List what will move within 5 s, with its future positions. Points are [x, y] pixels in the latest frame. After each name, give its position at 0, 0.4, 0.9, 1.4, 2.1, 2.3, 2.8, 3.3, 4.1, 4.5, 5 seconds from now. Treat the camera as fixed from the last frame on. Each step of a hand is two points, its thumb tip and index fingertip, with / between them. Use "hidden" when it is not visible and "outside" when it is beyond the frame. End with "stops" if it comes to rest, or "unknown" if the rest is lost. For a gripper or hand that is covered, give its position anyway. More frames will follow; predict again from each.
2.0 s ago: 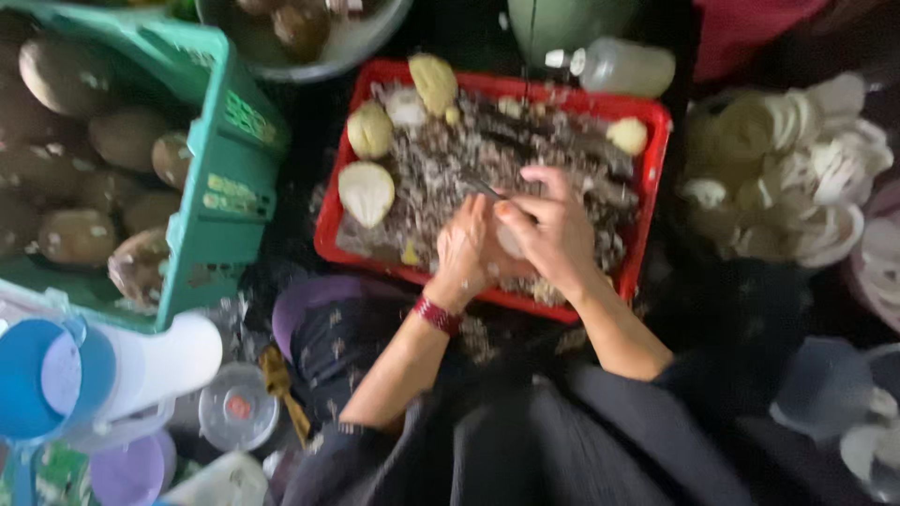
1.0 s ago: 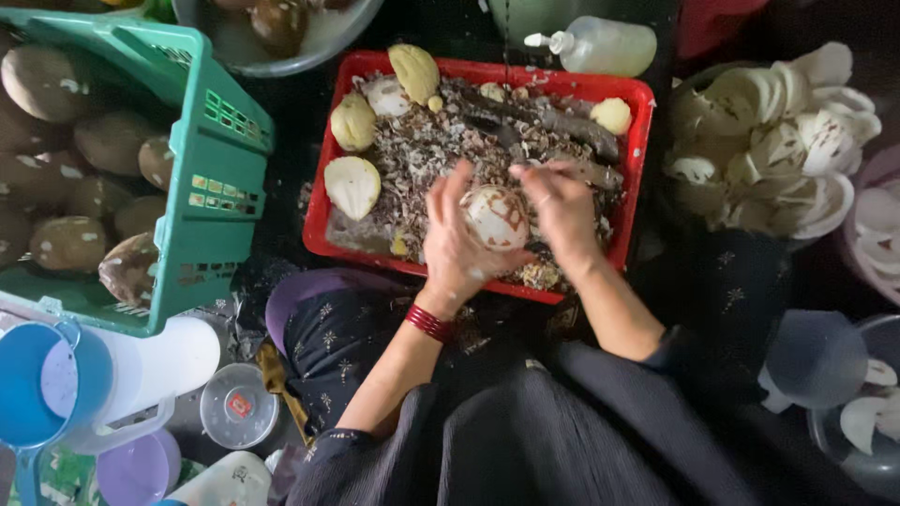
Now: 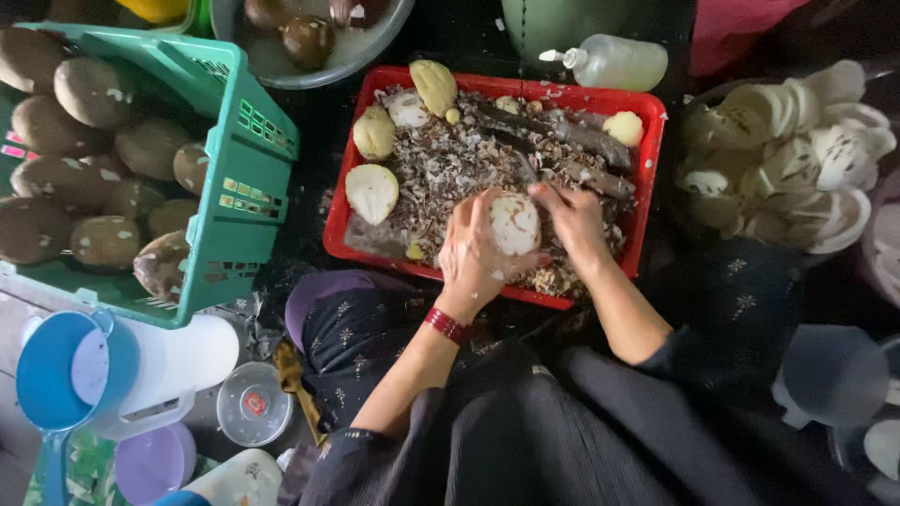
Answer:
peeled white coconut: [512, 224] [508, 226] [502, 224] [518, 220] [514, 223] [512, 218] [504, 221] [502, 219] [445, 184] [464, 183] [444, 161]
large knife with metal handle: [555, 159] [555, 159] [555, 159] [555, 159] [555, 159] [555, 159] [555, 159] [555, 159] [555, 159] [534, 140] [489, 190]
small peeling knife: [530, 173] [533, 174] [499, 204] [516, 171] [533, 167] [531, 171] [529, 169] [528, 166] [582, 133] hidden hidden
left hand: [540, 262]/[494, 191] [538, 266]/[489, 189] [529, 223]/[510, 181] [533, 256]/[505, 191] [530, 264]/[517, 196] [537, 248]/[491, 185] [538, 248]/[496, 182] [531, 254]/[478, 191] [395, 190]/[438, 161] [416, 188]/[455, 158] [418, 191]/[440, 157]
right hand: [531, 197]/[526, 202] [542, 193]/[530, 195] [519, 212]/[518, 192] [518, 194]/[517, 197] [546, 179]/[533, 184] [534, 202]/[532, 202] [520, 200]/[526, 192] [541, 194]/[527, 190] [587, 143]/[578, 117] [577, 158]/[588, 131] [523, 231]/[537, 219]

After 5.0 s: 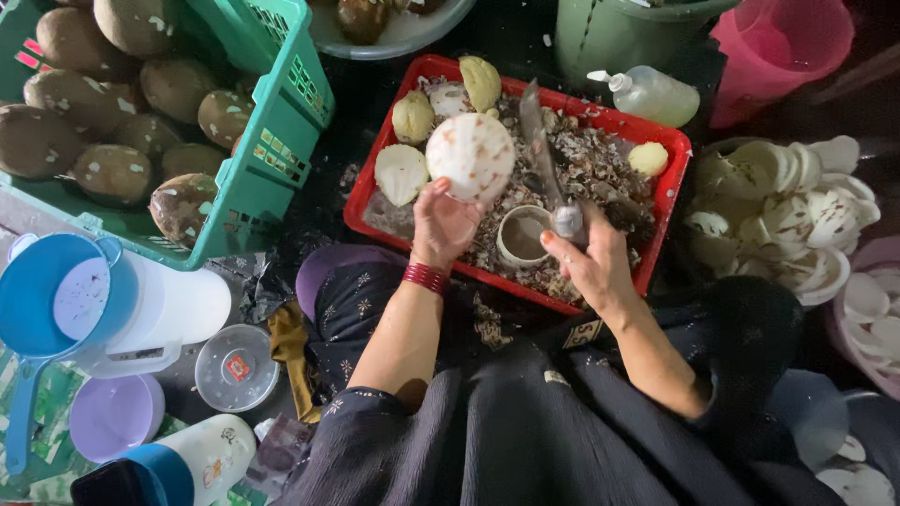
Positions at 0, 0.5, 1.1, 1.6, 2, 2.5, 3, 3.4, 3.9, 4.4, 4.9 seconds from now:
peeled white coconut: [470, 157] [463, 174] [482, 178] [464, 165] [529, 198] [537, 216] [556, 193] [551, 193] [516, 157] [412, 34] [410, 36]
large knife with metal handle: [551, 180] [527, 190] [516, 199] [570, 159] [579, 203] stops
left hand: [441, 181]/[465, 153] [428, 175]/[454, 149] [449, 186]/[470, 156] [426, 167]/[454, 151] [528, 228]/[506, 164] [540, 246]/[528, 179] [522, 220]/[530, 168] [492, 200]/[490, 145] [504, 163]/[482, 119] [418, 58]/[410, 65] [407, 41]/[403, 50]
right hand: [541, 237]/[554, 228] [530, 240]/[540, 240] [511, 239]/[526, 222] [558, 216]/[566, 214] [546, 204]/[547, 153] [558, 233]/[556, 177] [591, 216]/[572, 161] [585, 193]/[571, 181] [520, 142]/[509, 140] [428, 19]/outside [406, 40]/[424, 42]

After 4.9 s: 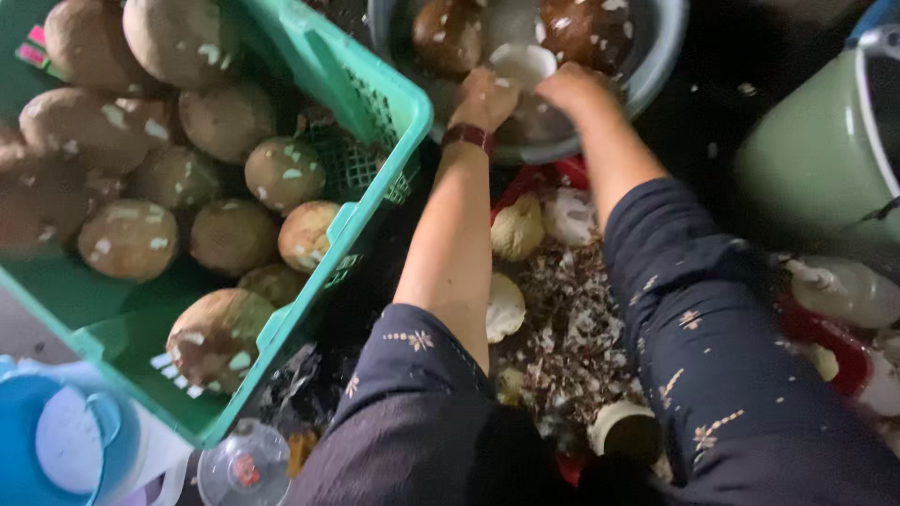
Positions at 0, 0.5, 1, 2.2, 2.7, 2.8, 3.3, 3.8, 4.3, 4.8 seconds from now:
peeled white coconut: [522, 70] [520, 73] [541, 53] [636, 292] [660, 331] [654, 349] [690, 337] [735, 391] outside [875, 409]
left hand: [516, 76]/[505, 80] [534, 98]/[528, 98] [543, 38]/outside [626, 283]/[624, 234] [639, 334]/[644, 299] [625, 354]/[642, 316] [616, 346]/[618, 299] [692, 364]/[710, 337] [817, 422]/[816, 342] [595, 307]/[596, 268]
right hand: [517, 82]/[535, 81] [544, 67]/[555, 71] [571, 23]/outside [665, 322]/[690, 248] [671, 343]/[677, 307] [669, 359]/[668, 321] [763, 371]/[774, 343] [767, 445]/[814, 390] outside [816, 391]/[875, 376]

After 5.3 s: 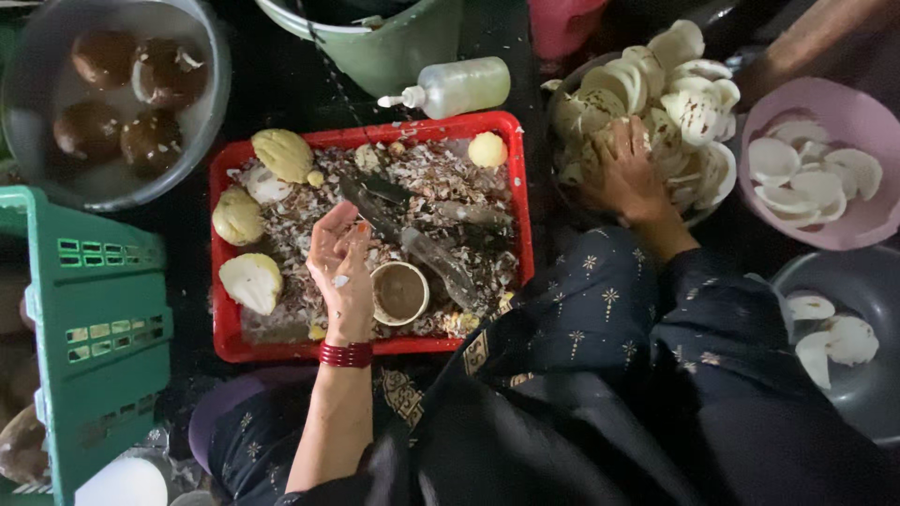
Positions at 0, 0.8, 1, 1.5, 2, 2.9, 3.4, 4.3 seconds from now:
brown unpeeled coconut: [87, 131] [87, 131] [87, 131] [127, 117] [207, 143] [414, 265] [416, 259] [422, 256]
large knife with metal handle: [408, 239] [408, 239] hidden hidden hidden [409, 211] [403, 186] [403, 186]
small peeling knife: hidden hidden hidden hidden hidden hidden [479, 187] [420, 213]
left hand: [364, 226]/[348, 207] [265, 226]/[246, 211] [258, 221]/[239, 208] [272, 219]/[259, 202] [236, 226]/[209, 194] [439, 311]/[395, 236] [356, 250]/[340, 225] [447, 293]/[386, 231]
right hand: [575, 179]/[591, 126] [377, 120]/[370, 114] [235, 136]/[221, 133] [165, 131]/[148, 69] [240, 79]/[226, 72] [473, 201]/[465, 189] [494, 228]/[479, 200] [440, 231]/[423, 215]

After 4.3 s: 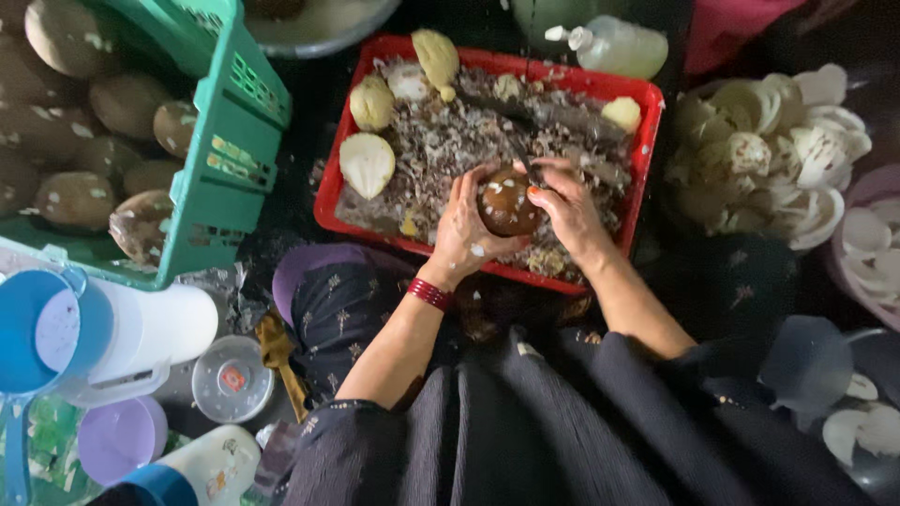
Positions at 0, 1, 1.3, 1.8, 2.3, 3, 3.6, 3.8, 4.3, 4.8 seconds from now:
small peeling knife: [525, 160] [522, 152] [520, 155] [530, 162] [522, 153] [528, 158] [522, 153] [496, 183] [523, 152] [521, 142]
left hand: [528, 240]/[492, 164] [525, 249]/[499, 173] [521, 249]/[499, 177] [525, 250]/[507, 169] [525, 245]/[496, 173] [517, 250]/[512, 168] [526, 249]/[499, 173] [521, 220]/[497, 184] [518, 246]/[505, 174] [525, 243]/[509, 169]
right hand: [539, 182]/[525, 164] [522, 177]/[517, 186] [516, 173]/[509, 182] [532, 158]/[516, 162] [515, 169]/[510, 165] [529, 165]/[514, 169] [518, 169]/[512, 164] [510, 197]/[510, 189] [526, 174]/[515, 168] [522, 156]/[504, 159]

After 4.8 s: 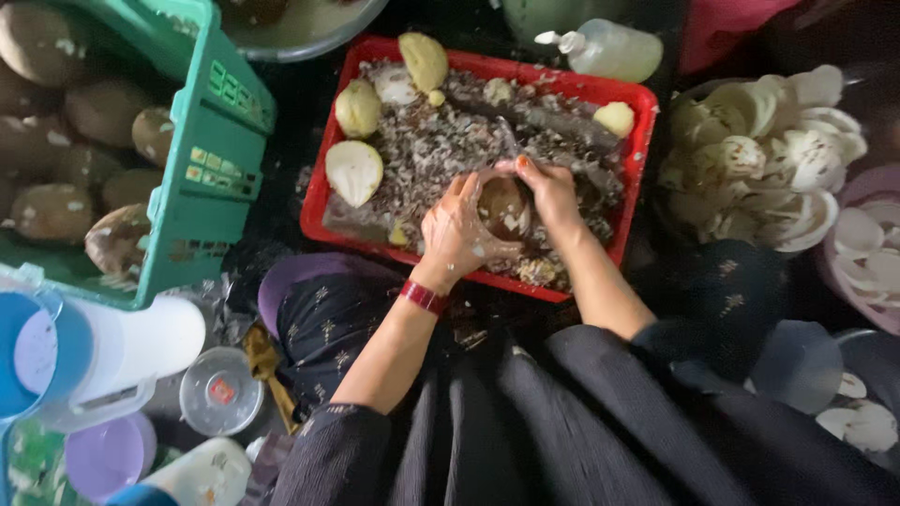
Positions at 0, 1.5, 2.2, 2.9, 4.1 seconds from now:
brown unpeeled coconut: [503, 207] [495, 207] [509, 206] [490, 221] [507, 210]
small peeling knife: [512, 146] [508, 170] [511, 151] [487, 182] [514, 159]
left hand: [517, 249]/[500, 174] [513, 244]/[489, 175] [510, 244]/[496, 177] [499, 222]/[495, 164] [508, 227]/[498, 164]
right hand: [513, 161]/[495, 164] [511, 189]/[513, 188] [514, 183]/[508, 172] [502, 197]/[501, 184] [518, 165]/[508, 174]

